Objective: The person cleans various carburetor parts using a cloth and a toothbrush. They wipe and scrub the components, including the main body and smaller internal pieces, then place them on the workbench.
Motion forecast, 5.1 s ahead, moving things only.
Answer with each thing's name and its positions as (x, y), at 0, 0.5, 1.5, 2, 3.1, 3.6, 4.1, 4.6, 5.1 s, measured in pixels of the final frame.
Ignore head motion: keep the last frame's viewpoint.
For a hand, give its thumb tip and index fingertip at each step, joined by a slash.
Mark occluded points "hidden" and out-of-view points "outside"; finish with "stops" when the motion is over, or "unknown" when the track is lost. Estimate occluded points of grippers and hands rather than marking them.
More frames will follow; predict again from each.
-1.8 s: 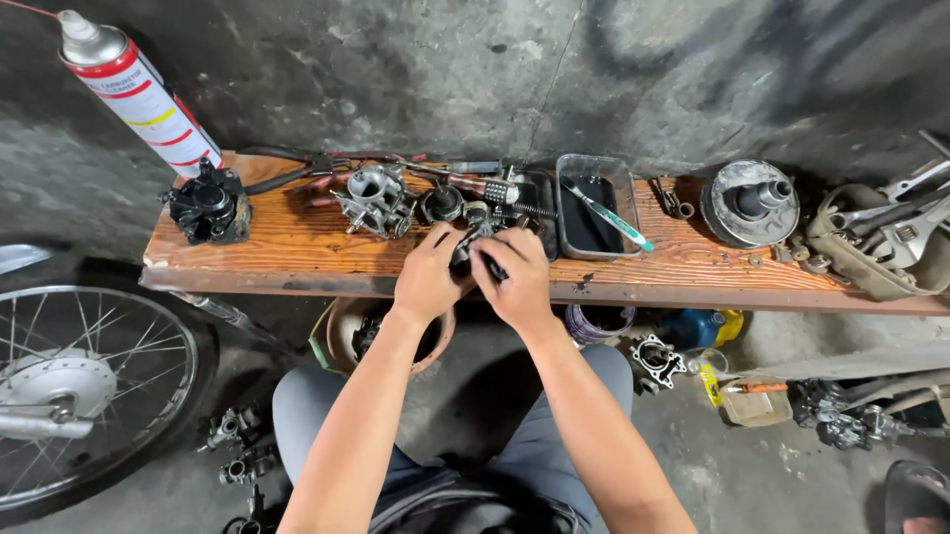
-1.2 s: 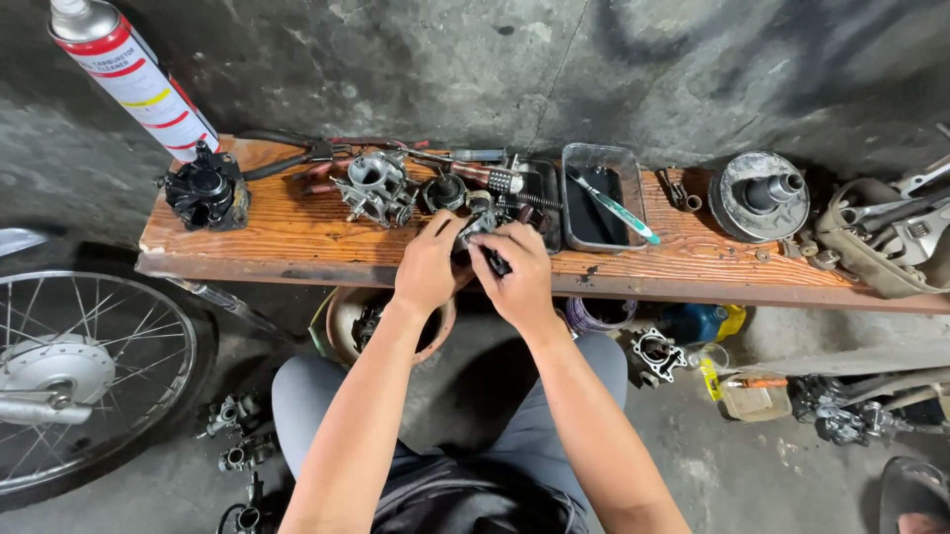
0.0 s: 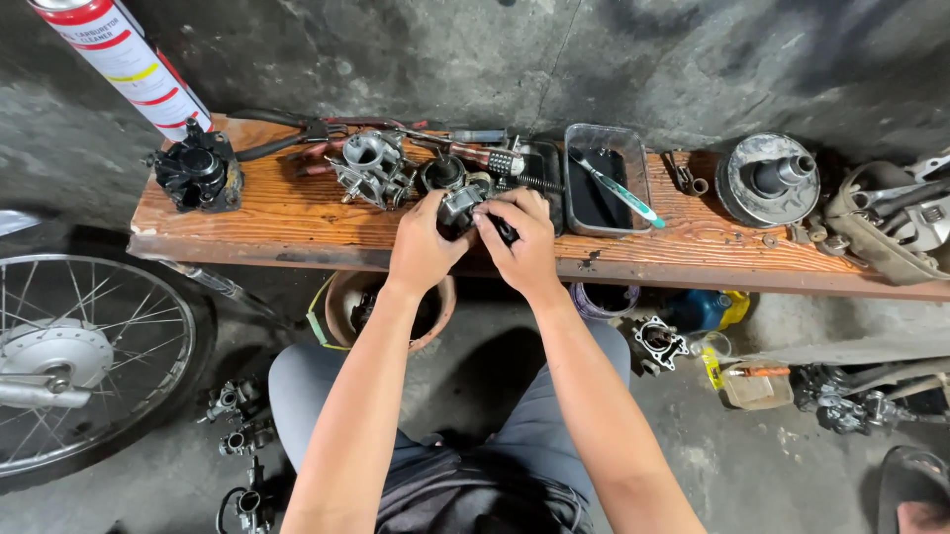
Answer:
left hand: (475, 234)/(457, 203) (475, 230)/(460, 188) (471, 226)/(456, 183) (470, 223)/(458, 188) (471, 244)/(480, 200) (468, 242)/(475, 198) (474, 247)/(477, 202) (448, 246)/(468, 211) (445, 246)/(464, 215)

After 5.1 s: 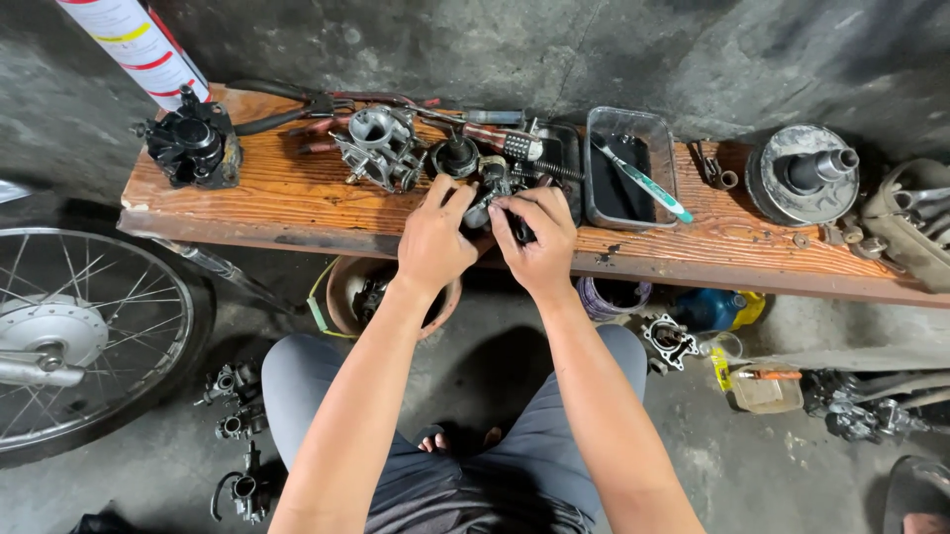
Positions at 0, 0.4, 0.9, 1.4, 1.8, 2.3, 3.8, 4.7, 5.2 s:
gray metal carburetor float bowl: (478, 211) (477, 209) (484, 201) (455, 191) (462, 204) (457, 200) (471, 208) stops
dark gray cloth: (518, 225) (525, 220) (531, 218) (514, 223) (529, 213) (524, 203) (489, 229) (488, 217) (485, 219)
left hand: (455, 234)/(476, 202) (485, 233)/(478, 192) (478, 229)/(487, 183) (480, 219)/(451, 153) (475, 230)/(453, 179) (470, 224)/(449, 176) (463, 236)/(472, 183) (469, 229)/(471, 180) (470, 234)/(470, 179)
right hand: (494, 203)/(496, 203) (505, 198)/(507, 197) (509, 196)/(510, 197) (489, 206)/(494, 202) (519, 190)/(517, 189) (517, 219)/(551, 189) (473, 236)/(485, 184) (473, 222)/(485, 192) (478, 234)/(477, 196)

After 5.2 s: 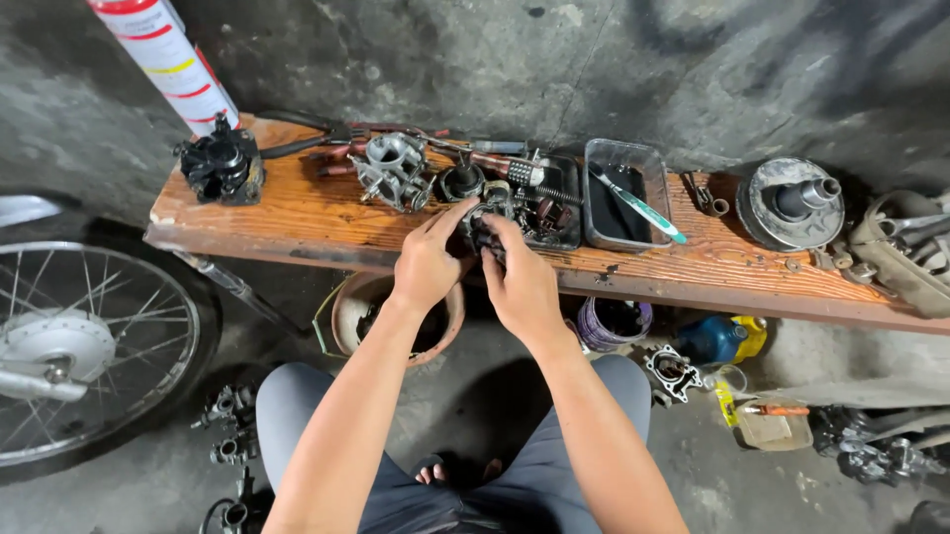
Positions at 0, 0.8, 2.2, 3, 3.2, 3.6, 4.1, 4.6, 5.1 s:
gray metal carburetor float bowl: (475, 228) (476, 229) (468, 224) (396, 231) (316, 192) (325, 186) (317, 194) (309, 201) (301, 209)
dark gray cloth: (488, 237) (493, 247) (509, 232) (514, 234) (509, 235) (511, 235) stops
left hand: (474, 255)/(475, 203) (474, 255)/(479, 205) (473, 251)/(471, 198) (427, 244)/(382, 203) (342, 205)/(283, 181) (350, 207)/(296, 178) (417, 205)/(329, 142) (407, 201)/(351, 148) (420, 170)/(392, 129)
right hand: (481, 251)/(481, 216) (483, 250)/(484, 206) (497, 236)/(501, 205) (510, 239)/(521, 237) stops

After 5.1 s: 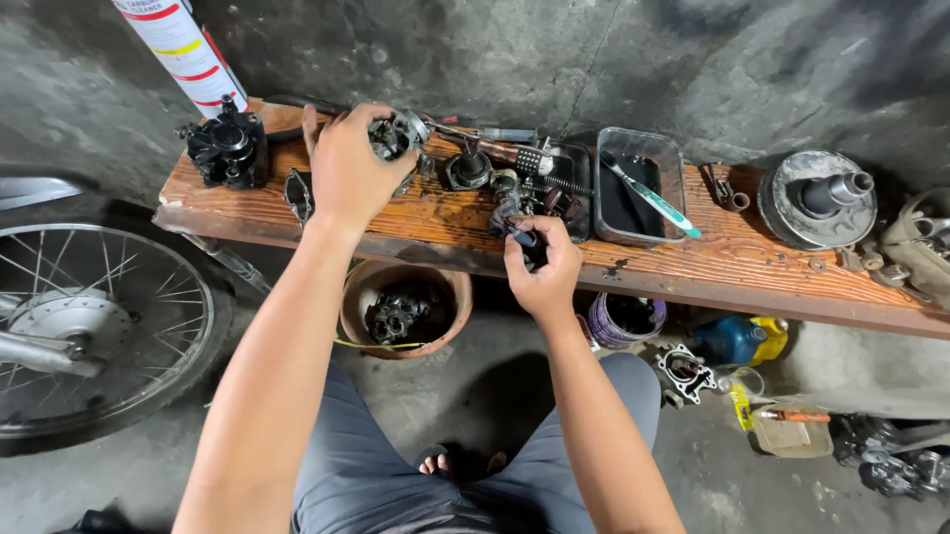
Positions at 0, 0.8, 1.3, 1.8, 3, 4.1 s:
dark gray cloth: (520, 231) (518, 234) (572, 262) (592, 277) (600, 273) (524, 236)
silver carburetor main body: (395, 138) (407, 149) stops
reddish-brown carburetor float: (558, 202) (558, 202) (558, 202) (558, 202) (560, 199) (494, 244)
left hand: (422, 157)/(393, 114) (429, 140)/(393, 99) (498, 212)/(497, 191) (501, 218)/(503, 204) (564, 211)/(558, 168) (504, 282)/(492, 227)
right hand: (516, 234)/(526, 233) (511, 241)/(519, 232) (573, 271)/(568, 266) (612, 270)/(596, 274) (604, 264)/(596, 266) (509, 243)/(508, 230)

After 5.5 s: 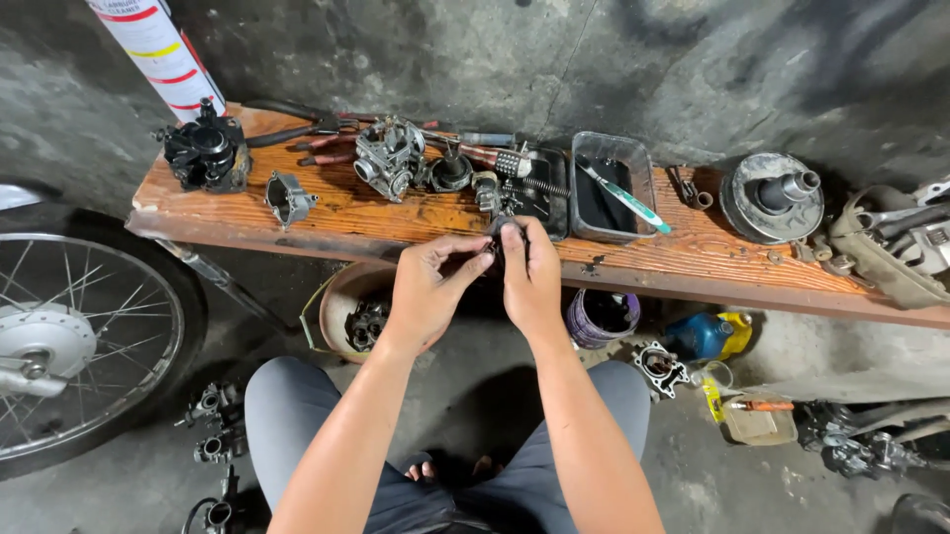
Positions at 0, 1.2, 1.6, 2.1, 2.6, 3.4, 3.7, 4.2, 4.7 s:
dark gray cloth: (506, 234) (506, 226) (494, 208) (519, 220) (494, 207) (484, 227) (481, 229) (496, 231) (491, 235)
reddish-brown carburetor float: (488, 249) (479, 198) (470, 192) (490, 215) (463, 209) (466, 205) (470, 204) (482, 203) (483, 206)
left hand: (491, 257)/(489, 240) (480, 207)/(479, 174) (479, 205)/(475, 175) (485, 230)/(484, 200) (474, 216)/(469, 191) (473, 211)/(475, 187) (461, 208)/(469, 190) (467, 213)/(472, 186) (473, 219)/(473, 198)
right hand: (513, 228)/(499, 230) (521, 221)/(505, 195) (490, 221)/(500, 197) (529, 213)/(526, 196) (480, 225)/(486, 204) (469, 230)/(476, 218) (468, 232)/(472, 215) (485, 228)/(489, 220) (474, 234)/(476, 216)

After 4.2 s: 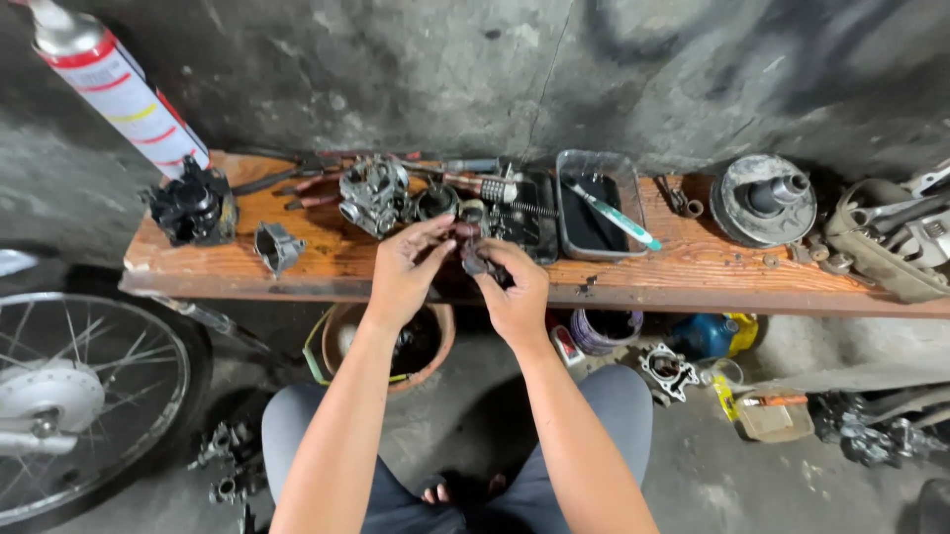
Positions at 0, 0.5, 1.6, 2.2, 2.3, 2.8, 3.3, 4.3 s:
dark gray cloth: (481, 261) (477, 265) (485, 251) (468, 262) (467, 262) (481, 254) (488, 262) (452, 309)
reddish-brown carburetor float: (465, 234) (466, 238) (470, 262) (460, 241) (461, 243) (460, 245) (447, 249) (442, 275)
left hand: (451, 245)/(453, 218) (457, 250)/(456, 230) (469, 263)/(470, 263) (446, 247)/(445, 245) (447, 246)/(445, 247) (450, 250)/(449, 244) (422, 249)/(425, 250) (426, 279)/(430, 275)
right hand: (470, 259)/(473, 250) (460, 265)/(460, 248) (474, 249)/(468, 245) (447, 267)/(453, 254) (453, 267)/(456, 258) (489, 252)/(479, 230) (483, 249)/(483, 240) (431, 300)/(444, 272)

